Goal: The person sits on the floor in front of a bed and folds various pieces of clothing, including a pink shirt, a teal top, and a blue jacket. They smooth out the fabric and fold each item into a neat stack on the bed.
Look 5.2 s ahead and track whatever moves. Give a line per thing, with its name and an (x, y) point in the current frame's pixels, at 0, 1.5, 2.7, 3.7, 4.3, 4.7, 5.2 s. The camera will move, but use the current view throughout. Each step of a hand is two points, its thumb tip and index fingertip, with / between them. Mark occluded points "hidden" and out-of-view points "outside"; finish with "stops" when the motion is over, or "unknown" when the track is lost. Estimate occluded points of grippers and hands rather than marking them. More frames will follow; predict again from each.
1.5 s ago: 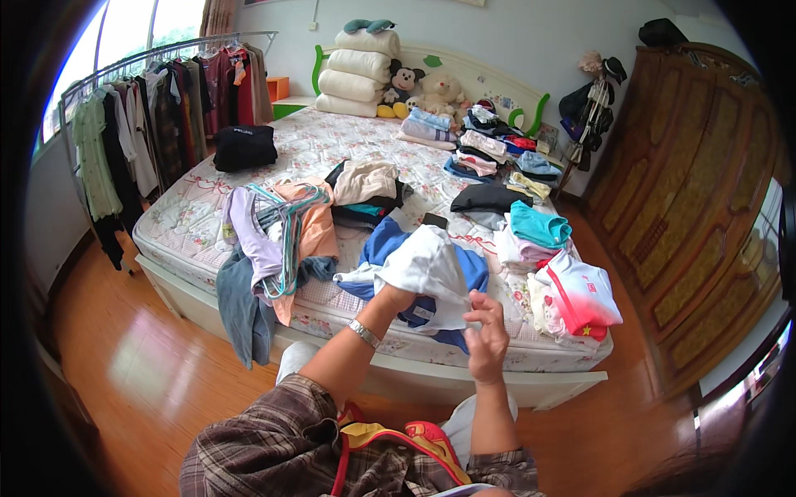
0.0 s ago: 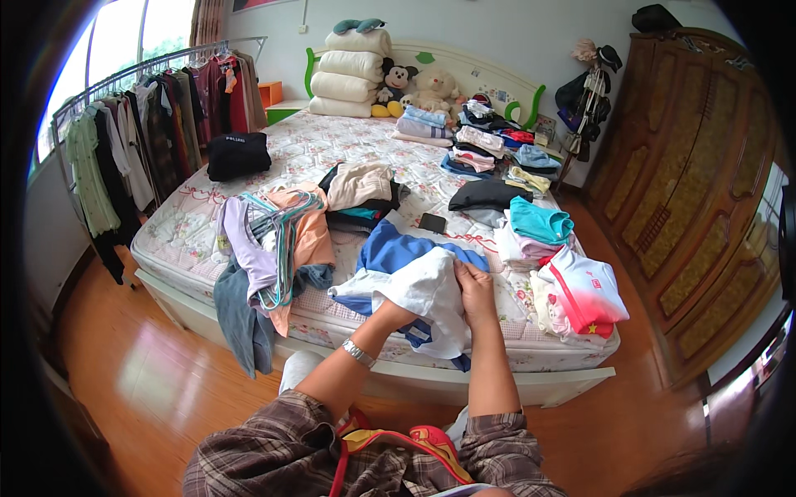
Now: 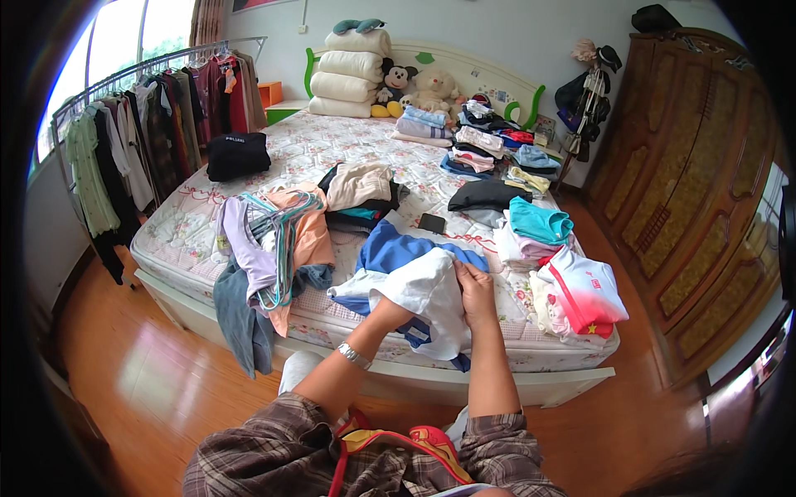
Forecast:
left hand: (433, 290)/(435, 267) (385, 318)/(393, 327) (360, 312)/(356, 311) (384, 301)/(372, 302) (353, 310)/(346, 304) (329, 337)/(354, 310) (333, 322)/(340, 316)
right hand: (457, 261)/(448, 265) (477, 239)/(462, 249) (412, 315)/(420, 284) (412, 322)/(418, 298) (413, 332)/(415, 307) (429, 376)/(419, 338) (450, 348)/(427, 335)

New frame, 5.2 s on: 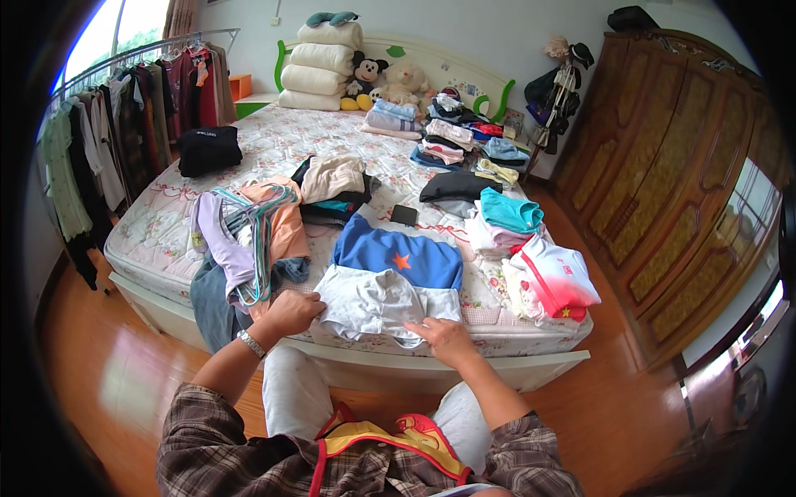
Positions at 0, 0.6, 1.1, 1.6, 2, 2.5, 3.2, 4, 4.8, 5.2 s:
blue and white hooded jacket: (393, 280) (385, 308) (391, 295) (396, 286) (393, 294) (392, 290) (404, 287) (406, 291) (412, 292) (416, 303)
left hand: (314, 315)/(321, 310) (306, 320)/(300, 317) (335, 237)/(330, 242) (339, 243)/(337, 258) (346, 260)/(331, 270) (345, 273)/(336, 286) (396, 241)/(395, 251) (454, 298)/(445, 301) (431, 304)/(429, 304) (405, 284)/(395, 296)
right hand: (431, 336)/(408, 325) (449, 341)/(430, 335) (444, 265)/(447, 263) (470, 267)/(468, 280) (461, 283)/(465, 288) (372, 301)/(390, 278) (382, 297)/(380, 286) (447, 303)/(440, 288) (411, 275)/(416, 253) (431, 295)/(449, 292)

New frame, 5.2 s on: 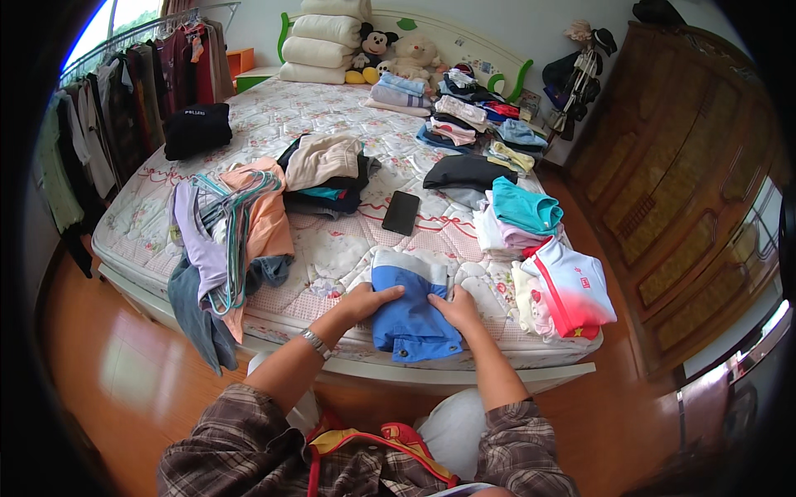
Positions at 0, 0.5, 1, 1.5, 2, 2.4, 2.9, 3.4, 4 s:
blue and white hooded jacket: (413, 307) (405, 289) (409, 291) (401, 290) (408, 292) (412, 292) (409, 290) (408, 301) (400, 315)
dark gray folded pants: (468, 171) (468, 171) (468, 171) (474, 173) (494, 143) (437, 129) (446, 129) (322, 144) (332, 140)
left hand: (401, 288)/(389, 298) (389, 275)/(390, 274) (390, 282)/(394, 278) (394, 282)/(398, 288) (395, 283)/(400, 286) (397, 283)/(404, 286) (398, 281)/(404, 284) (404, 286)/(405, 288) (401, 287)/(401, 289)
right hand: (430, 297)/(451, 293) (426, 272)/(435, 265) (455, 196)/(464, 172) (445, 180)/(444, 171) (496, 125)/(505, 121) (461, 96)/(469, 92) (451, 89)/(458, 78) (336, 166)/(324, 158) (322, 158)/(324, 146)

